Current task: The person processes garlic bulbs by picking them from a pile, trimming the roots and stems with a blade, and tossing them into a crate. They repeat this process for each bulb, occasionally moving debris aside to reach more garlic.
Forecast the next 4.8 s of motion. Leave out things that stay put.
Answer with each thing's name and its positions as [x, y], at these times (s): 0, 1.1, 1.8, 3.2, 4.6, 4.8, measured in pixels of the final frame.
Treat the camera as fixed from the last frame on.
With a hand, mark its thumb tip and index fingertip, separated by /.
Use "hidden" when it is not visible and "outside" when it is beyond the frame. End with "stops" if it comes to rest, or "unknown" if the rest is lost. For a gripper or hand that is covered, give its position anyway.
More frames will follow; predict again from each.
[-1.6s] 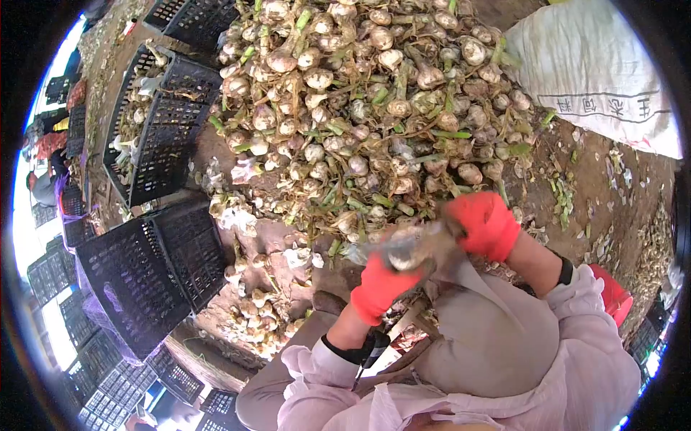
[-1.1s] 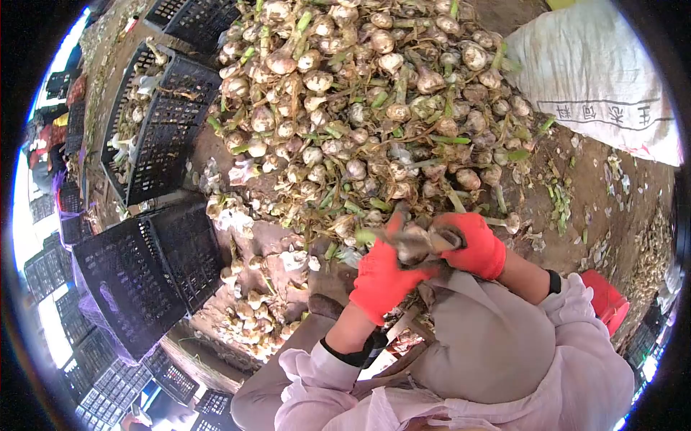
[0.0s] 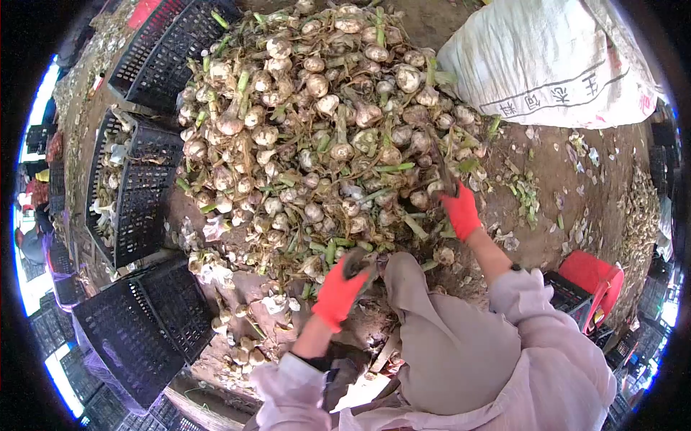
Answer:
curved steel knife: [441, 164] [421, 211] [367, 255] [452, 78] [336, 302] [345, 301]
brownish garlic bulb: [437, 191] [365, 281] [367, 276] hidden hidden hidden
large garlic bulb with several green shoots: [407, 78] [407, 78] [407, 78] [407, 78] [348, 258] [355, 265]
left hand: [370, 277]/[358, 254] [390, 296]/[365, 256] [388, 301]/[399, 274] [377, 244]/[370, 218] [350, 304]/[325, 247] [359, 303]/[340, 258]
right hand: [437, 198]/[443, 179] [425, 237]/[419, 215] [411, 253]/[405, 237] [439, 98]/[445, 88] [393, 283]/[373, 255] [397, 281]/[377, 253]

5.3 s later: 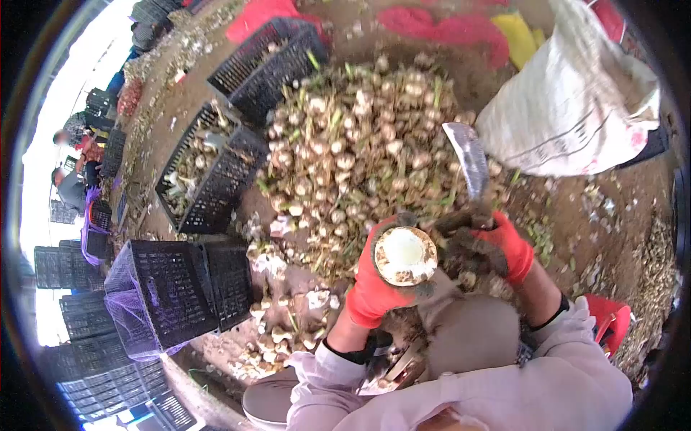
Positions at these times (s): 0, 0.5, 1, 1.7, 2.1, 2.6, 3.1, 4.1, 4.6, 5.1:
curved steel knife: [471, 167] [476, 307] [480, 318] [499, 306] [537, 275] hidden hidden hidden [423, 166] [391, 242]
large garlic bulb with several green shoots: [405, 255] [445, 221] [430, 265] [459, 287] [440, 275] hidden hidden hidden hidden hidden
garlic bulb with green stem: hidden hidden hidden hidden hidden hidden hidden hidden [386, 241] [373, 248]
left hand: [431, 288]/[402, 221] [486, 333]/[485, 259] [488, 366]/[475, 304] [510, 389]/[519, 340] [482, 397]/[497, 344] [319, 297]/[328, 295] [289, 316]/[269, 325] [298, 233]/[275, 220] [397, 269]/[365, 226] [388, 264]/[370, 227]
right hand: [464, 234]/[456, 221] [510, 321]/[535, 273] [511, 339]/[524, 310] [518, 328]/[526, 296] [543, 295]/[554, 278] [483, 269]/[484, 260] [458, 253]/[471, 237] [449, 233]/[456, 222] [408, 238]/[395, 230] [418, 246]/[411, 223]

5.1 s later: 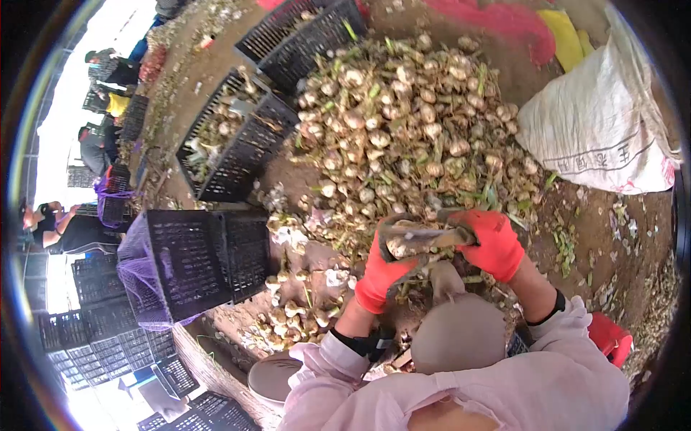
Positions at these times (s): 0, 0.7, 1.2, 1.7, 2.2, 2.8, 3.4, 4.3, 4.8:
curved steel knife: [426, 237] [456, 232] [466, 200] [434, 265] [463, 215] [461, 245] [484, 235] [453, 173] [417, 240]
garlic bulb with green stem: [406, 241] [429, 266] [441, 244] [437, 251] [443, 249] [440, 265] hidden hidden hidden
large pinkish garlic bulb with green stem: [354, 119] [354, 119] [354, 119] [354, 119] [354, 119] [354, 119] [354, 119] [421, 219] [416, 232]
left hand: [419, 259]/[406, 218] [444, 280]/[437, 245] [457, 263]/[436, 219] [451, 271]/[437, 234] [453, 270]/[443, 221] [428, 294]/[453, 277] [359, 158]/[346, 140] [427, 239]/[400, 209] [431, 246]/[419, 217]
right hand: [454, 246]/[450, 220] [480, 250]/[477, 231] [462, 248]/[456, 231] [474, 252]/[471, 238] [464, 251]/[459, 234] [486, 253]/[483, 237] [491, 247]/[496, 236] [444, 219]/[437, 205] [456, 244]/[447, 221]

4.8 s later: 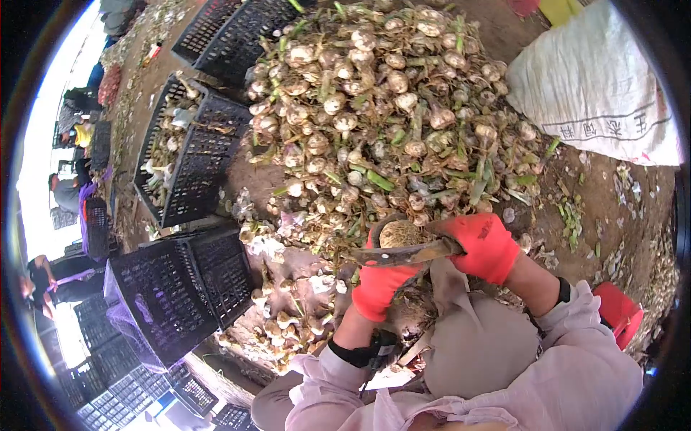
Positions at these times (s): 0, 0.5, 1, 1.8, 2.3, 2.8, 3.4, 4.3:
curved steel knife: [402, 254] [494, 189] [431, 220] [504, 204] [497, 189] [482, 161] hidden [562, 164]
large pinkish garlic bulb with green stem: [401, 236] [405, 271] [423, 246] hidden hidden hidden hidden hidden
large dirty garlic bulb: hidden hidden hidden hidden hidden [380, 217] [362, 279] [493, 275]
left hand: [420, 255]/[401, 222] [426, 309]/[402, 244] [439, 282]/[455, 254] [342, 297]/[327, 261] [305, 161]/[283, 161] [346, 200]/[353, 198] [274, 248]/[356, 206] [488, 245]/[507, 202]
right hand: [451, 253]/[437, 225] [487, 204]/[488, 186] [478, 229]/[466, 204] [507, 229]/[513, 213] [481, 245]/[491, 227] [468, 228]/[461, 193] [628, 79]/[622, 77] [525, 298]/[506, 231]

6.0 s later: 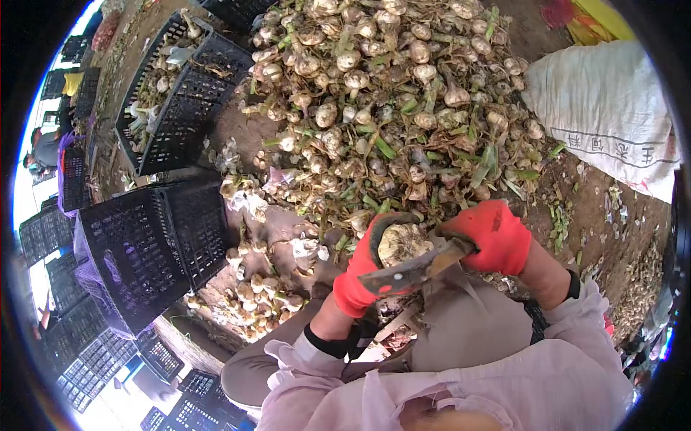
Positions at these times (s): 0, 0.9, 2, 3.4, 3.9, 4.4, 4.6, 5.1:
curved steel knife: [413, 269] [430, 201] [469, 205] [458, 72] [494, 118] [407, 221] [396, 255] [464, 179]
large dirty garlic bulb: [404, 246] [404, 266] hidden hidden hidden hidden hidden hidden
round tan garlic bulb: hidden hidden hidden hidden [456, 160] [399, 228] [403, 240] [406, 272]
left hand: [417, 283]/[405, 218] [418, 300]/[410, 237] [361, 300]/[383, 275] [376, 143]/[377, 115] [391, 190]/[365, 123] [424, 241]/[400, 195] [426, 260]/[403, 219] [426, 295]/[405, 241]
right hand: [464, 255]/[450, 230] [471, 210]/[465, 190] [485, 220]/[483, 204] [451, 104]/[458, 87] [479, 152]/[451, 143] [443, 243]/[444, 211] [448, 258]/[438, 227] [488, 212]/[492, 193]

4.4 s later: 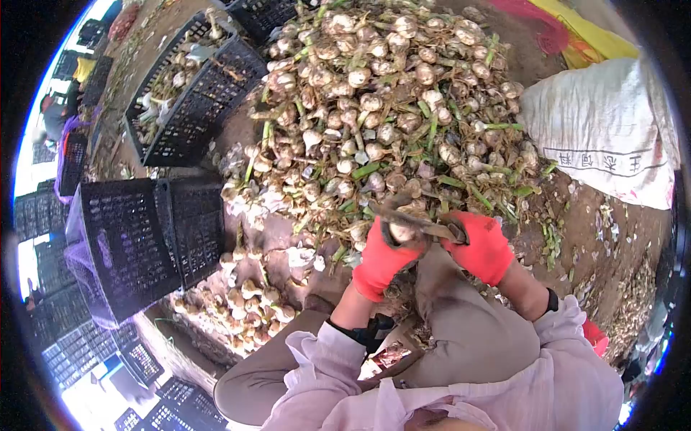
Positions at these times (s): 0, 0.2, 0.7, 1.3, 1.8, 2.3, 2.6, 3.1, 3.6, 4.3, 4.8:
curved steel knife: [410, 223] [399, 255] [462, 188] [439, 371] [535, 204] [437, 226] [439, 192] [434, 214] [402, 251] [411, 235] [465, 219]
round tan garlic bulb: [403, 228] [406, 239] [409, 269] [451, 367] hidden hidden hidden hidden hidden hidden hidden
small white garlic bulb: hidden hidden hidden hidden hidden hidden [361, 220] [387, 231] [396, 246] [401, 252] hidden
left hand: [426, 242]/[405, 198] [428, 260]/[407, 219] [428, 293]/[409, 240] [463, 399]/[493, 382] [225, 356]/[201, 334] [356, 258]/[361, 230] [364, 235]/[358, 206] [408, 247]/[382, 209] [417, 265]/[398, 232] [410, 284]/[426, 255] [346, 310]/[354, 292]
right hand: [444, 244]/[445, 215] [449, 259]/[439, 229] [485, 219]/[488, 201] [530, 365]/[531, 340] [529, 235]/[534, 219] [442, 242]/[448, 224] [437, 229]/[443, 216] [433, 241]/[430, 219] [450, 235]/[442, 214] [448, 244]/[444, 226] [476, 239]/[475, 223]

